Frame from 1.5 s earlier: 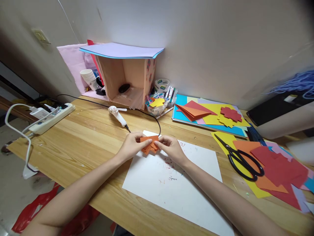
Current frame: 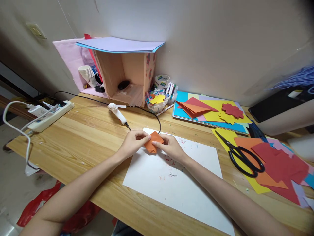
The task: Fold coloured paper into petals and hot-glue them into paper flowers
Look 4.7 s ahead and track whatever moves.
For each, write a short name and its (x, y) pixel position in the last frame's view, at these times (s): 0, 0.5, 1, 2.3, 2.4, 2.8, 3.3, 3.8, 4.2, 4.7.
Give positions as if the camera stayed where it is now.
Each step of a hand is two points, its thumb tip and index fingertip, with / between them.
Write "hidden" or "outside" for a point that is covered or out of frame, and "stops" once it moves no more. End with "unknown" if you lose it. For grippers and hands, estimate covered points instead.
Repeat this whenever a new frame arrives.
left hand: (152, 137)/(152, 141) (149, 135)/(151, 138) (151, 137)/(148, 136) (146, 133)/(145, 133) (146, 132)/(144, 134) (145, 132)/(145, 131) (144, 130)/(144, 128) (141, 126)/(142, 128) (142, 126)/(143, 124) (144, 128)/(142, 121)

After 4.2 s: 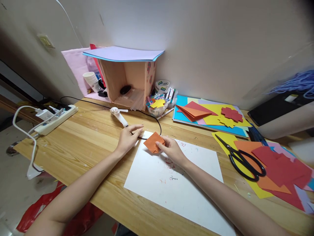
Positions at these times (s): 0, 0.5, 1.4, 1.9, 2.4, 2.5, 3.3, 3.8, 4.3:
small orange folded paper heart: (154, 143) (154, 143) (153, 143) (154, 144) (155, 137) (154, 136) (171, 132) (216, 136) (216, 136)
left hand: (143, 129)/(144, 128) (145, 131)/(143, 125) (151, 138)/(151, 143) (151, 138)/(151, 144) (145, 132)/(150, 137) (143, 130)/(149, 132) (165, 136)/(162, 131) (191, 114)/(193, 113) (193, 104)/(195, 105)
right hand: (157, 143)/(156, 145) (157, 143)/(156, 145) (157, 142)/(156, 146) (156, 143)/(157, 146) (160, 140)/(158, 139) (162, 139)/(159, 137) (179, 130)/(177, 126) (228, 122)/(225, 120) (219, 115)/(217, 115)

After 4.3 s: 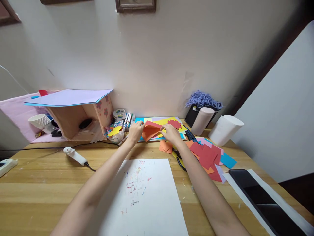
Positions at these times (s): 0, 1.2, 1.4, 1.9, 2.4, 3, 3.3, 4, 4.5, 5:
orange square paper sheet: (150, 132) (135, 161) (136, 161) (136, 159) (136, 163) (138, 161) (140, 162) (141, 167) stops
left hand: (143, 127)/(145, 127) (134, 167)/(133, 156) (134, 166)/(135, 159) (129, 162)/(134, 158) (132, 166)/(136, 160) (134, 169)/(139, 159) (127, 158)/(138, 158) (137, 168)/(140, 162) (134, 164)/(134, 164) (132, 163)/(131, 169)
right hand: (162, 131)/(161, 131) (148, 166)/(147, 167) (148, 165)/(150, 168) (149, 162)/(145, 158) (150, 169)/(146, 173) (149, 161)/(147, 159) (149, 160)/(149, 160) (151, 158)/(155, 156) (150, 159)/(154, 161) (149, 159)/(157, 162)

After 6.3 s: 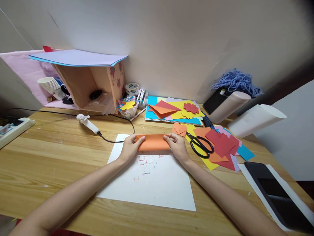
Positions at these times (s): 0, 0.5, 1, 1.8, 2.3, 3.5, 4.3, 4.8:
orange square paper sheet: (153, 143) (153, 143) (154, 143) (152, 154) (152, 154) (152, 149) stops
left hand: (144, 138)/(144, 139) (145, 138)/(144, 140) (144, 137)/(145, 140) (151, 148)/(146, 154) (150, 146)/(149, 153) (149, 142)/(147, 147) stops
right hand: (165, 137)/(167, 141) (165, 137)/(166, 141) (166, 136)/(164, 140) (161, 141)/(159, 144) (161, 140)/(159, 145) (163, 137)/(157, 141) (155, 142)/(154, 146) (161, 137)/(156, 143)

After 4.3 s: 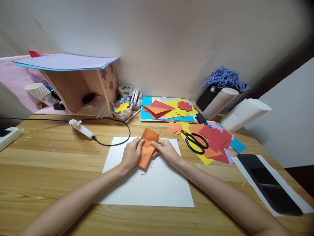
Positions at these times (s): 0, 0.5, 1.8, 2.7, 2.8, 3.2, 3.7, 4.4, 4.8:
orange square paper sheet: (148, 148) (148, 149) (148, 143) (149, 138) (149, 137) (149, 137) (150, 138) (155, 135) (153, 133)
left hand: (143, 140)/(142, 148) (144, 141)/(142, 149) (146, 141)/(145, 146) (146, 143)/(146, 143) (146, 143)/(146, 144) (145, 142)/(145, 143) (147, 143)/(145, 144) (151, 146)/(149, 146) (148, 144)/(146, 146)
right hand: (151, 143)/(150, 147) (156, 138)/(152, 143) (151, 143)/(149, 146) (148, 148)/(148, 148) (149, 147)/(148, 148) (148, 153)/(146, 149) (149, 147)/(148, 148) (154, 139)/(160, 149) (155, 141)/(154, 143)

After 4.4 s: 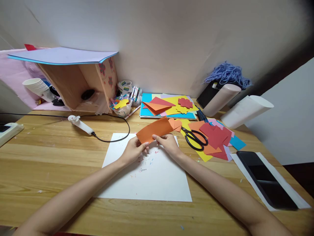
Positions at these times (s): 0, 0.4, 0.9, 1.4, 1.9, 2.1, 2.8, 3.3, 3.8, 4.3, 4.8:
orange square paper sheet: (154, 131) (153, 130) (151, 130) (149, 129) (146, 131) (145, 133) (151, 127) (150, 128) (141, 135) (145, 140) (150, 145)
left hand: (150, 142)/(149, 142) (147, 140)/(145, 143) (147, 140)/(145, 145) (143, 139)/(141, 141) (147, 141)/(146, 140) (145, 141)/(145, 142) (136, 134)/(137, 137) (135, 130)/(137, 134) (138, 134)/(144, 129) (141, 142)/(143, 135) (144, 143)/(148, 135)
right hand: (153, 135)/(159, 145) (154, 138)/(153, 139) (155, 138)/(154, 138) (168, 122)/(168, 124) (154, 137)/(153, 139) (151, 141)/(150, 142) (156, 136)/(156, 136) (163, 129)/(163, 131) (155, 142)/(163, 143) (166, 132)/(162, 125) (161, 142)/(154, 146)

